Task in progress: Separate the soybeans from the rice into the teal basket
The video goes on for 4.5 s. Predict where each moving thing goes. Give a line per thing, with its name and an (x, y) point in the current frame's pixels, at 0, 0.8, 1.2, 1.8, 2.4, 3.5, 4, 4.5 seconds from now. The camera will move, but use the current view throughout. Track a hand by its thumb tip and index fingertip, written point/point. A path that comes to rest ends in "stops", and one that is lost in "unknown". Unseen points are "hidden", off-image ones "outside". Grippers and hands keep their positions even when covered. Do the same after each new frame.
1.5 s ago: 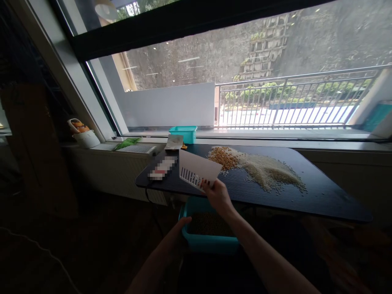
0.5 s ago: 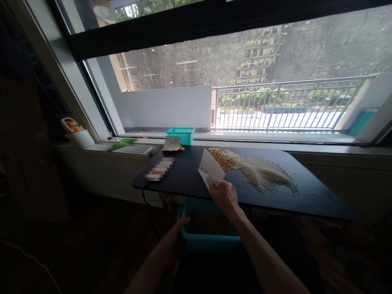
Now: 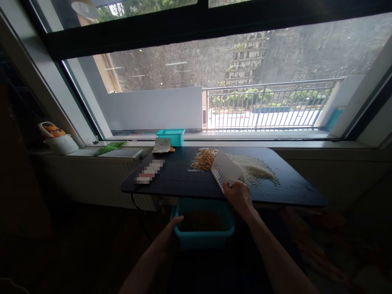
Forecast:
white slotted plastic divider: (225, 171) (246, 162) (248, 158) (245, 162) (241, 187) (207, 167) (224, 169) (237, 170)
teal plastic basket: (203, 225) (217, 226) (234, 227) (232, 226) (230, 226) (216, 224) (218, 222) (227, 222)
pile of white rice: (254, 169) (263, 169) (248, 172) (247, 174) (252, 169) stops
left hand: (183, 215)/(188, 217) (195, 211)/(200, 216) (208, 209)/(213, 216) (208, 207)/(212, 213) (206, 208)/(211, 216) (196, 211)/(201, 216) (198, 207)/(203, 215) (204, 206)/(209, 214)
right hand: (226, 181)/(227, 188) (247, 171)/(249, 179) (248, 167)/(249, 173) (248, 172)/(250, 177) (252, 198)/(252, 202) (208, 179)/(210, 185) (226, 180)/(227, 187) unknown

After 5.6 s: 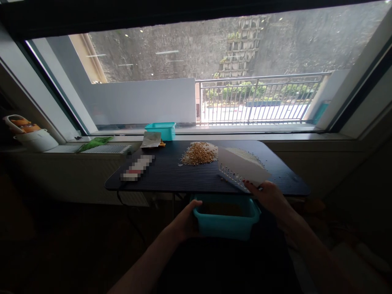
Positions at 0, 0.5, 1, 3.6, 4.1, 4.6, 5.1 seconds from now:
white slotted plastic divider: (241, 169) (261, 164) (251, 166) (240, 152) (239, 153) (237, 152) (236, 156)
teal plastic basket: (225, 217) (226, 218) (224, 219) (219, 217) stops
pile of white rice: (245, 159) (236, 163) (239, 165) (238, 165) stops
right hand: (246, 182)/(245, 186) (267, 176)/(267, 181) (261, 173)/(261, 179) (247, 158)/(247, 164) (246, 160)/(246, 165) (244, 159)/(244, 164) (243, 163)/(244, 169)

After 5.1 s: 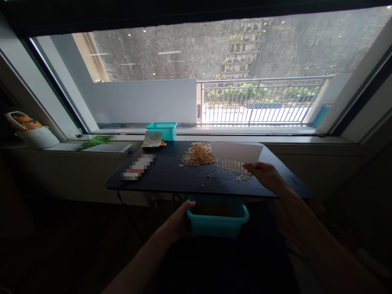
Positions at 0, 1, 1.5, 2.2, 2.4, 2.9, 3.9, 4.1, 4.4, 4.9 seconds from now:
white slotted plastic divider: (236, 158) (240, 147) (235, 149) (235, 152) (235, 153) (233, 153) (233, 167) (229, 168) (212, 162) (249, 159)
teal plastic basket: (217, 216) (209, 218) (209, 219) (209, 217) (209, 218) (216, 220) (216, 217) (218, 218) (213, 218) (208, 218)
pile of white rice: (236, 167) (236, 164) (237, 165) (237, 168) (237, 168) (235, 168) (242, 159) (242, 159) (242, 159) (238, 165)
left hand: (194, 201)/(198, 209) (186, 203)/(191, 209) (186, 202)/(191, 207) (187, 202)/(190, 208) (187, 201)/(191, 209) (193, 202)/(198, 209) (193, 202)/(197, 209) (193, 201)/(199, 208) (189, 202)/(194, 208) (185, 202)/(190, 209)
right hand: (243, 165)/(245, 171) (245, 153)/(247, 159) (242, 154)/(244, 161) (242, 158)/(243, 163) (243, 158)/(244, 163) (240, 158)/(241, 163) (241, 177)/(241, 182) (238, 178)/(236, 180) (222, 169)/(223, 175) (254, 174)/(251, 173)

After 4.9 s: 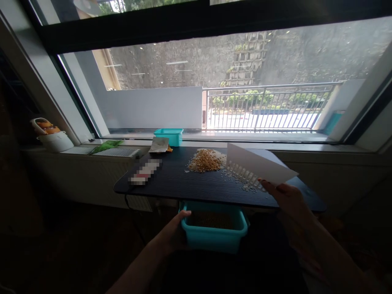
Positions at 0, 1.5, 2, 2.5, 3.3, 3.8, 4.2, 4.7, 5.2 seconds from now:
white slotted plastic divider: (256, 167) (241, 166) (258, 149) (253, 158) (251, 169) (253, 147) (247, 146) (232, 146) (231, 157)
teal plastic basket: (213, 228) (222, 233) (223, 233) (228, 235) (229, 237) (229, 235) (224, 232) (219, 229) (212, 225)
pile of white rice: (244, 173) (245, 172) (252, 170) (252, 170) (239, 163) (249, 164) stops
left hand: (190, 209)/(195, 217) (199, 213)/(202, 222) (201, 213)/(205, 223) (204, 215)/(208, 225) stops
right hand: (261, 182)/(258, 182) (251, 174)/(251, 178) (260, 159)/(265, 165) (268, 155)/(266, 158) (261, 164)/(259, 170) (248, 141)/(250, 142) (261, 144)/(260, 148) (240, 150)/(240, 153) (239, 164)/(241, 170)

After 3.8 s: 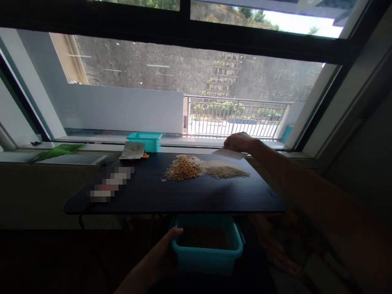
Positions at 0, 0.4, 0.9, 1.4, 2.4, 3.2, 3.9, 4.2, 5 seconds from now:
white slotted plastic divider: (229, 154) (224, 152) (211, 153) (210, 162) (220, 172) (196, 184) (197, 167) (198, 167) (193, 168)
teal plastic basket: (206, 244) (202, 242) (197, 239) (190, 236) (191, 233) (187, 234) (187, 233) (187, 233) (176, 232)
right hand: (225, 148)/(227, 149) (236, 151)/(235, 155) (217, 156)/(218, 159) (217, 169)/(219, 175) (225, 181)/(227, 182) (206, 191)/(207, 192) (205, 175)/(207, 178) (206, 175)/(207, 177) (202, 175)/(203, 177)

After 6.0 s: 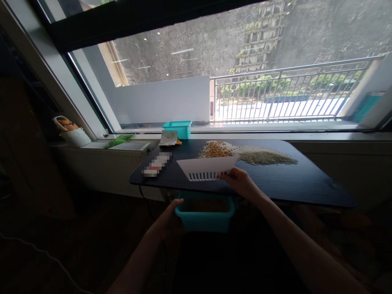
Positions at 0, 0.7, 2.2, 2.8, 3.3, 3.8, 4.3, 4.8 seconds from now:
white slotted plastic divider: (207, 169) (248, 154) (230, 155) (231, 156) (263, 165) (248, 172) (246, 173) (214, 178)
teal plastic basket: (205, 212) (222, 216) (227, 217) (227, 217) (228, 215) (226, 215) (210, 212) (205, 213)
pile of soybeans: (216, 150) (216, 150) (216, 158) (216, 160) (217, 155) stops
left hand: (184, 198)/(191, 205) (199, 202)/(204, 206) (203, 198)/(208, 207) (203, 198)/(207, 207) (205, 196)/(210, 205) (204, 195)/(209, 207) (188, 194)/(193, 206) (183, 195)/(187, 207)
right hand: (220, 177)/(219, 175) (255, 160)/(258, 163) (240, 160)/(241, 161) (239, 160)/(240, 161) (269, 176)/(269, 180) (253, 189)/(251, 196) (251, 191)/(250, 196) (226, 193)/(221, 188)

